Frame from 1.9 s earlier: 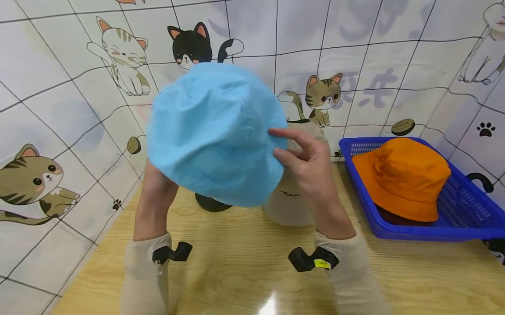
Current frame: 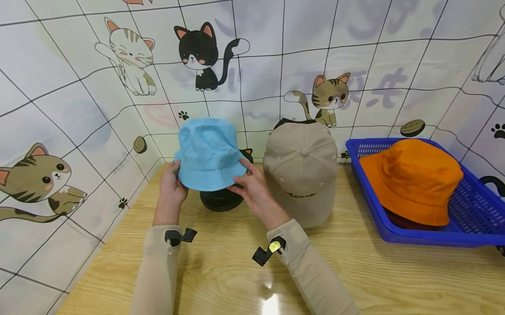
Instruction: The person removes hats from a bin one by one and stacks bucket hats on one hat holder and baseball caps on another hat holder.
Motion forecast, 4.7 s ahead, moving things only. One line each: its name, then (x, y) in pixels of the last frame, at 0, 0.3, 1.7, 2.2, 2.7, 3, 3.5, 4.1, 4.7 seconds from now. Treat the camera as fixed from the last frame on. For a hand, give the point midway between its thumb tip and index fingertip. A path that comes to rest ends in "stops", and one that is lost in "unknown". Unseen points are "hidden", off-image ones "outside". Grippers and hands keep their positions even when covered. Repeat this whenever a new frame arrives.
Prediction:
light blue bucket hat: (210, 155) (212, 158) (215, 167) stops
left hand: (184, 157) (186, 162) (196, 169) (192, 171) (173, 167) (171, 150) (193, 140) (292, 178) (371, 213)
right hand: (240, 167) (242, 171) (244, 184) (245, 182) (231, 172) (236, 164) (324, 138) (461, 138) (449, 166)

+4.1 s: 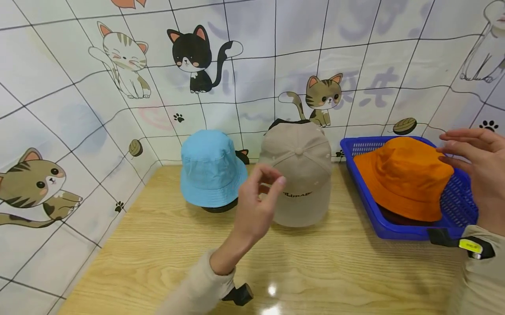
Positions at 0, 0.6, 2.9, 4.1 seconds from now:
left hand: (285, 178) (363, 211) (386, 216) (385, 215)
right hand: (449, 135) (439, 163) (456, 162) (462, 153)

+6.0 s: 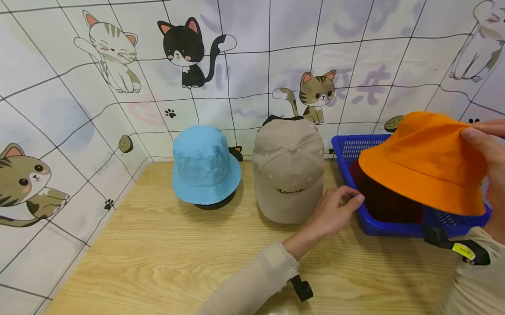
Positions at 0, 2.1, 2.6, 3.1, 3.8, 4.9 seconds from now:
orange bucket hat: (428, 161) (417, 181) (430, 165) (379, 150) (264, 119) (191, 131)
left hand: (368, 198) (363, 191) (354, 177) (300, 164) (199, 133) (162, 140)
right hand: (471, 125) (473, 156) unknown

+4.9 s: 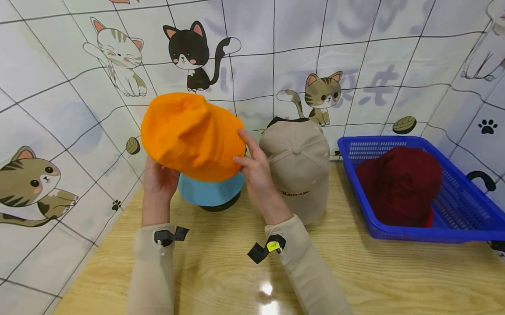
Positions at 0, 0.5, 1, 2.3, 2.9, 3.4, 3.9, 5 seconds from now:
orange bucket hat: (194, 136) (201, 147) (202, 149) (207, 160) stops
left hand: (167, 145) (173, 149) (170, 149) (179, 163) (181, 168) (182, 169) (170, 163) (231, 153)
right hand: (239, 143) (239, 154) (239, 160) (239, 172) (239, 176) (239, 177) (233, 173) (334, 142)

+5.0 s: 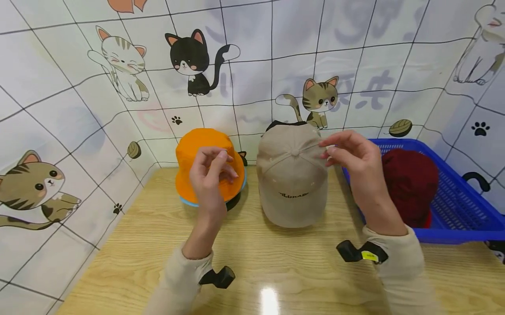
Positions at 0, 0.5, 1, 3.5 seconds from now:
left hand: (230, 155) (341, 211) (369, 203) (376, 209)
right hand: (329, 144) (400, 149) (411, 164) unknown

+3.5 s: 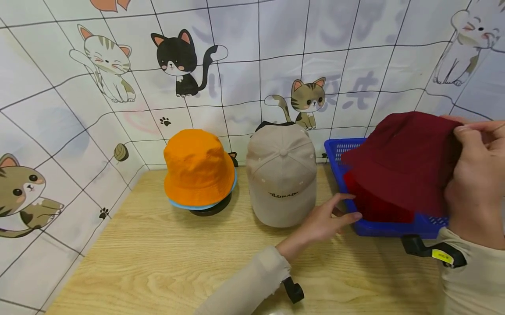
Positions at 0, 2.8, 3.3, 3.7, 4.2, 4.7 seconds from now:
maroon bucket hat: hidden (375, 188) (389, 184) (372, 171) (321, 165) (270, 152)
left hand: (363, 206) (333, 179) (341, 176) (323, 168) (276, 164) (226, 153)

